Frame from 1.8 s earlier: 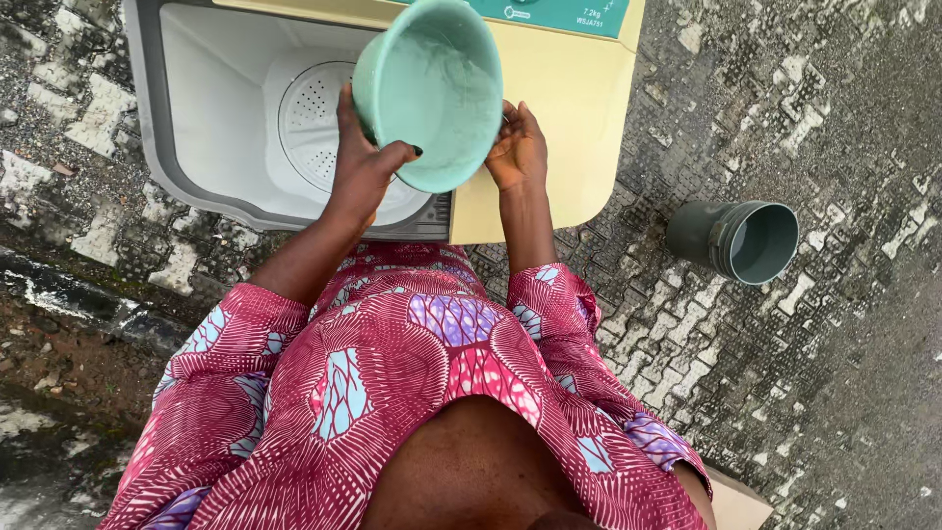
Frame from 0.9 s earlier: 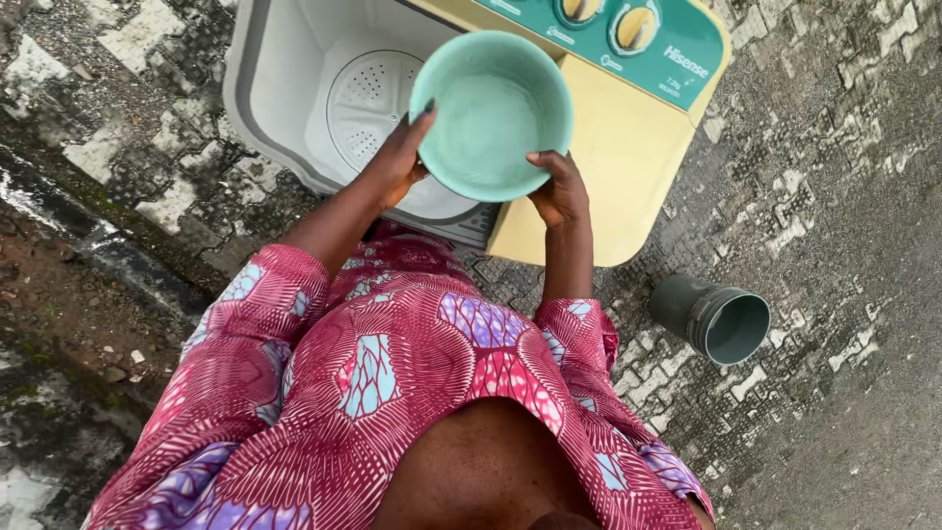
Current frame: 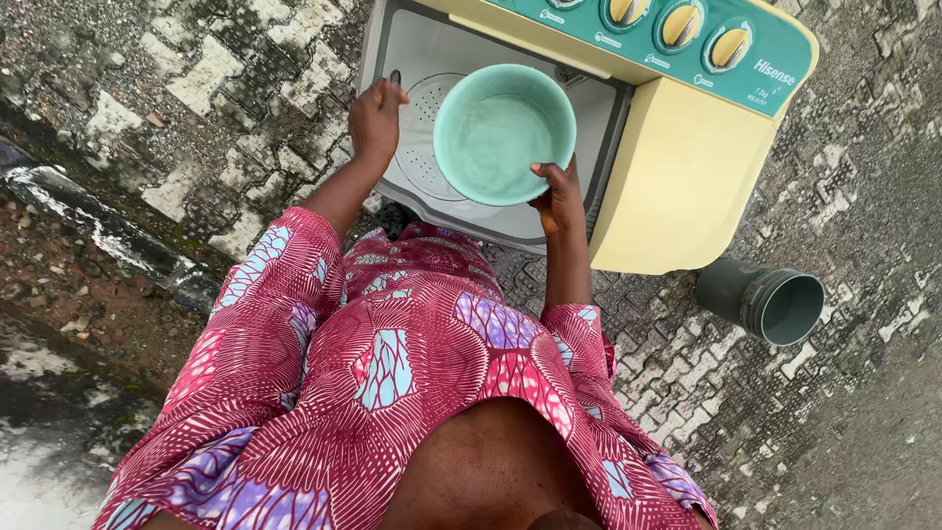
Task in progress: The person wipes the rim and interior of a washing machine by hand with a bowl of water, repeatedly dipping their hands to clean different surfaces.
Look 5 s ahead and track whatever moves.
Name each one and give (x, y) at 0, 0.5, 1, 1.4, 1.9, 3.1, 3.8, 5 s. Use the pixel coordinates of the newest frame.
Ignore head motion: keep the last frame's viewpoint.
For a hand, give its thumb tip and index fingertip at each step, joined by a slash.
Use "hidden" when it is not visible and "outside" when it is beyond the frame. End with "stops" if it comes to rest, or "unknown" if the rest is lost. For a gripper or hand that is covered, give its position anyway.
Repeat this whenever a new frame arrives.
mint green plastic bowl: (505, 134) (461, 110) (498, 134) (472, 153) (497, 149) (572, 116) (526, 135) (527, 134)
left hand: (391, 83)/(400, 105) (388, 80)/(393, 65) (437, 106)/(426, 90) (435, 134)/(442, 138) (443, 107)/(447, 122) (461, 101)/(467, 111) (487, 136)/(480, 119) (439, 72)/(449, 103)
right hand: (534, 168)/(552, 140) (503, 142)/(509, 117) (523, 161)/(559, 134) (527, 168)/(513, 165) (545, 165)/(548, 147) (602, 164)/(622, 144) (580, 165)/(558, 158) (574, 165)/(568, 151)

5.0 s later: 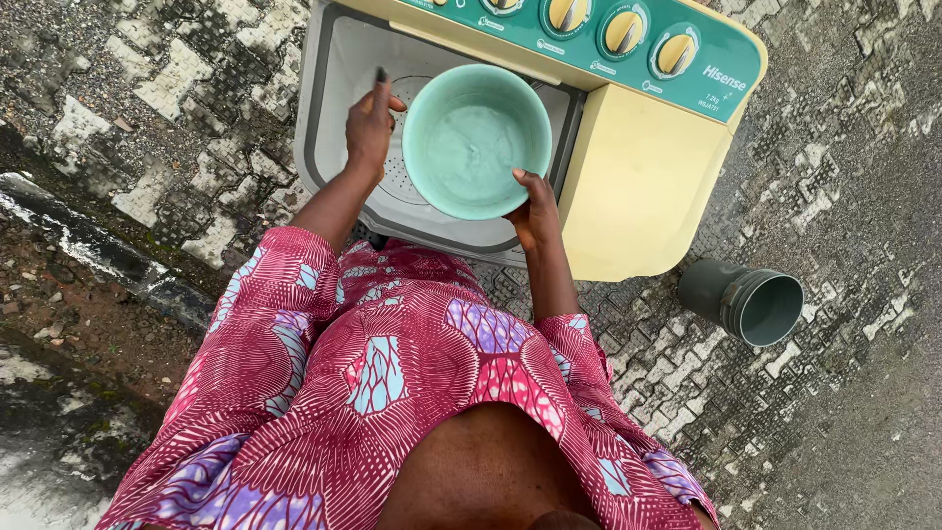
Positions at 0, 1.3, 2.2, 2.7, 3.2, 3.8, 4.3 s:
mint green plastic bowl: (477, 141) (431, 104) (536, 160) (457, 106) (529, 181) (615, 337) (665, 421)
left hand: (384, 80)/(399, 110) (398, 130)/(362, 71) (488, 223)/(503, 135) (414, 130)/(391, 78) (462, 184)/(470, 144) (556, 318)/(566, 282) (633, 416)/(638, 382)
right hand: (522, 173)/(521, 158) (427, 199)/(426, 210) (537, 141)/(521, 133) (545, 153)/(531, 152) (550, 226)/(547, 205) (603, 385)/(602, 361) (656, 470)/(650, 445)

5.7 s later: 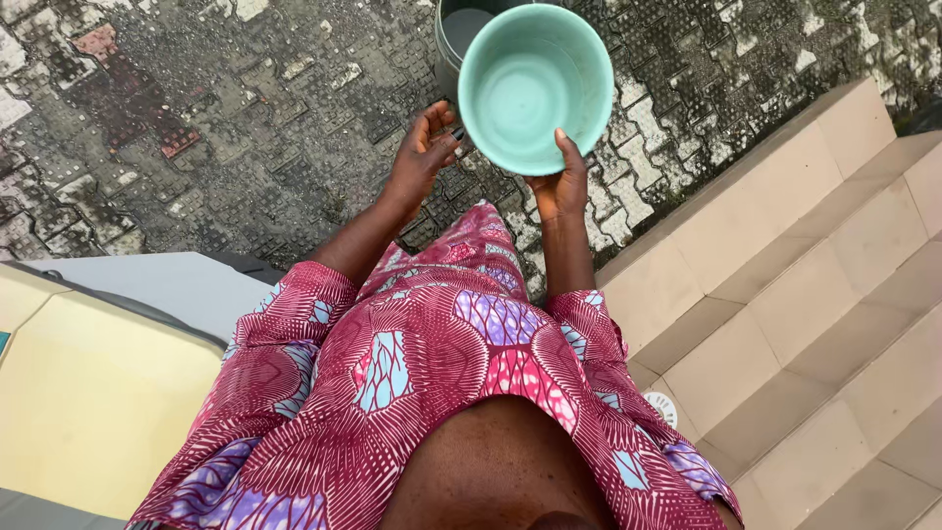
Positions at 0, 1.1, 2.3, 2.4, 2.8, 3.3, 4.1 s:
mint green plastic bowl: (536, 90) outside (489, 2) (489, 2) (489, 2) hidden hidden
left hand: (454, 134)/(442, 102) outside (423, 25)/(381, 24) (411, 52)/(369, 54) (349, 172)/(312, 181) (351, 330)/(325, 351) (529, 397)/(532, 414)
right hand: (562, 133)/(558, 122) outside outside outside (357, 129)/(343, 129) (339, 306)/(326, 308) (495, 405)/(490, 408)

